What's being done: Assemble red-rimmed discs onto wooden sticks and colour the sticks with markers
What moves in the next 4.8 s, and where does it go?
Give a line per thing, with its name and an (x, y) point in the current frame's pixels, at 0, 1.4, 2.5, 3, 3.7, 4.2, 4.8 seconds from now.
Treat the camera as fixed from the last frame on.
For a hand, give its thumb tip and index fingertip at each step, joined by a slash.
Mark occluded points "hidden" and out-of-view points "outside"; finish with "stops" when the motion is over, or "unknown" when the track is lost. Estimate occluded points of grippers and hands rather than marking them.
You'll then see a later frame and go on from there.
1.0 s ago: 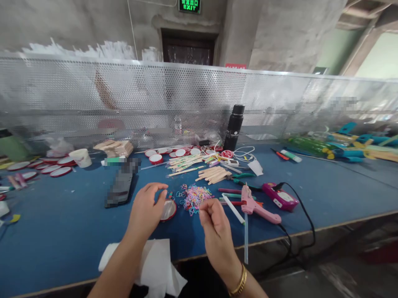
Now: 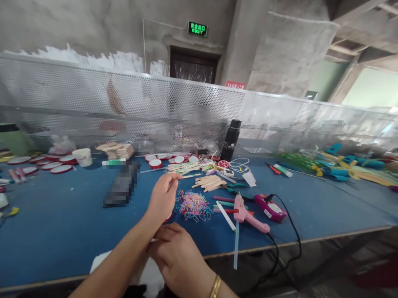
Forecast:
thin wooden stick: hidden hidden (205, 210) (215, 235) (204, 219) stops
pink hot glue gun: (244, 214) (244, 214) (244, 214) (244, 214) (244, 214) (241, 206) (230, 195)
left hand: (176, 181)/(182, 180) (195, 222)/(194, 228) (204, 209)/(204, 215) (213, 235)/(209, 245) (206, 219)/(202, 227) (204, 219)/(202, 226) (202, 217)/(201, 225)

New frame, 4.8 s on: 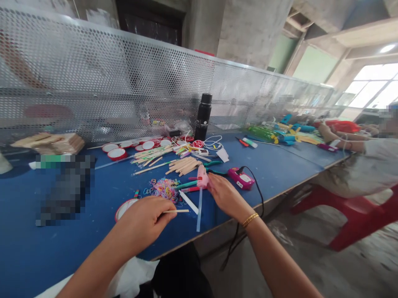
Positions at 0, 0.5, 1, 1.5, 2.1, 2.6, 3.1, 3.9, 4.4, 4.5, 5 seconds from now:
thin wooden stick: (176, 211) (176, 211) (177, 210) (176, 208) (172, 189) (165, 183) (153, 190) (131, 185) (123, 191) (124, 190) (141, 175)
pink hot glue gun: (203, 178) (194, 179) (244, 188) (265, 180) (255, 187) stops
green-handled cutting pliers: (211, 166) (211, 166) (211, 166) (211, 166) (211, 166) (208, 164) (195, 171) (152, 195) (148, 187) (149, 186) (172, 194)
left hand: (175, 211)/(175, 219) (176, 210)/(175, 217) (176, 210)/(176, 215) (174, 212)/(175, 213) (161, 198)/(170, 191) (153, 194)/(162, 191) (155, 193)/(159, 199) (151, 187)/(148, 183) (151, 189)/(145, 177) (151, 190)/(147, 178) (133, 183)/(143, 186)
right hand: (210, 186)/(204, 178) (204, 185)/(198, 176) (254, 197)/(245, 183) (273, 185)/(266, 178) (227, 175)/(223, 168) (216, 168)/(211, 167) unknown

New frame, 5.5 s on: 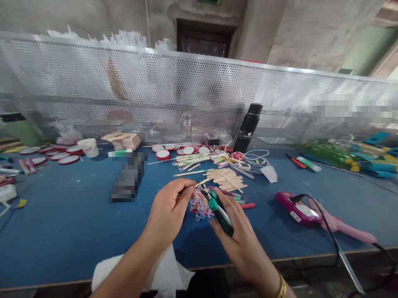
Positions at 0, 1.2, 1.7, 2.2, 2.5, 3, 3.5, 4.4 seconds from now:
green-handled cutting pliers: (215, 206) (214, 209) (213, 210) (214, 209) (215, 208) (216, 207) (215, 207) (229, 206)
left hand: (191, 186)/(198, 188) (193, 189)/(196, 196) (193, 188)/(195, 198) (194, 190)/(197, 196) (195, 190)/(200, 192) (195, 189)/(202, 192) (195, 189)/(200, 196) (189, 185)/(193, 191)
right hand: (215, 219)/(215, 190) (213, 222)/(211, 200) (214, 224)/(210, 201) (218, 227)/(213, 197) (220, 230)/(214, 193) (218, 226)/(215, 191) (216, 223)/(213, 197) (235, 222)/(231, 189)

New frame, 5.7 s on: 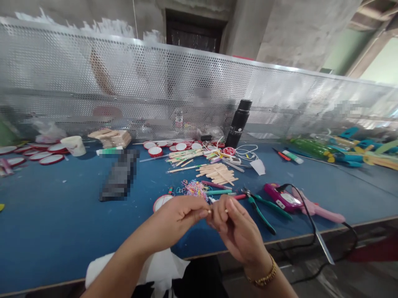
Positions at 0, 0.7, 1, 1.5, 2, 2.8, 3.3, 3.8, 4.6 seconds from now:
thin wooden stick: (210, 211) (204, 202) (202, 198) (199, 193) (201, 202) stops
left hand: (210, 211)/(210, 226) (178, 177)/(179, 170) (171, 174)/(176, 172) (201, 199)/(205, 199) (200, 202)/(194, 213) (205, 207)/(195, 209) (201, 204)/(191, 209) (201, 207)/(200, 205) (195, 203)/(195, 204)
right hand: (226, 199)/(223, 219) (209, 175)/(216, 187) (202, 166)/(204, 165) (208, 192)/(202, 187) (201, 206)/(200, 209) (201, 205)/(201, 205) (201, 206)/(199, 210) (205, 204)/(201, 213) (203, 205)/(199, 210)

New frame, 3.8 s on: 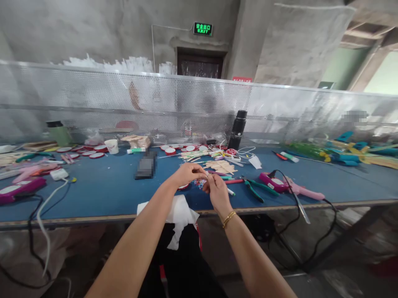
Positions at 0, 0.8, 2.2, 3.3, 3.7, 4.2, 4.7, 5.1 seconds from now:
pink hot glue gun: (299, 190) (299, 190) (299, 190) (299, 190) (299, 190) (294, 183) (348, 202) (249, 209)
left hand: (206, 176)/(206, 177) (202, 174)/(202, 176) (208, 175)/(204, 176) (209, 180)/(211, 174) (209, 175)/(209, 169) (208, 172)/(207, 165) (207, 174)/(208, 166) (208, 180)/(211, 173)
right hand: (209, 173)/(206, 182) (207, 176)/(205, 181) (210, 173)/(207, 183) (213, 169)/(209, 178) (256, 173)/(253, 173) (301, 189)/(293, 182) (319, 204)/(314, 195) (253, 218)/(231, 215)

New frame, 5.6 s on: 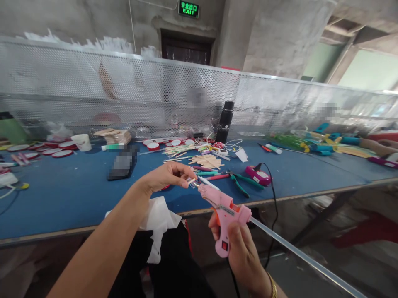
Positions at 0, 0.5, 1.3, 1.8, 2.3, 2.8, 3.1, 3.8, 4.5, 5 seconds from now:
red-rimmed white disc: (165, 188) (165, 188) (165, 188) (165, 188) (165, 188) (165, 188) (165, 188) (165, 188) (155, 185) (190, 179)
thin wooden stick: (192, 180) (191, 182) (192, 181) (192, 181) (191, 179) (188, 172) (189, 173) (175, 155) (166, 150) (166, 150)
pink hot glue gun: (226, 212) (223, 210) (225, 208) (225, 208) (227, 213) (310, 179) (291, 179) (283, 179) (277, 185) (277, 185)
left hand: (189, 188)/(194, 179) (189, 188)/(194, 180) (188, 189)/(194, 180) (188, 188)/(195, 180) (188, 185)/(193, 178) (187, 177)/(191, 169) (187, 178)/(191, 171) (173, 161)/(176, 151) (165, 156)/(168, 146) (166, 157)/(169, 147)
right hand: (230, 221)/(211, 225) (227, 219)/(209, 226) (228, 218)/(212, 227) (228, 219)/(211, 228) (229, 222)/(211, 226) (302, 190)/(304, 186) (297, 186)/(294, 187) (275, 175)/(276, 170) (149, 188)/(168, 176) (200, 183)/(200, 173)

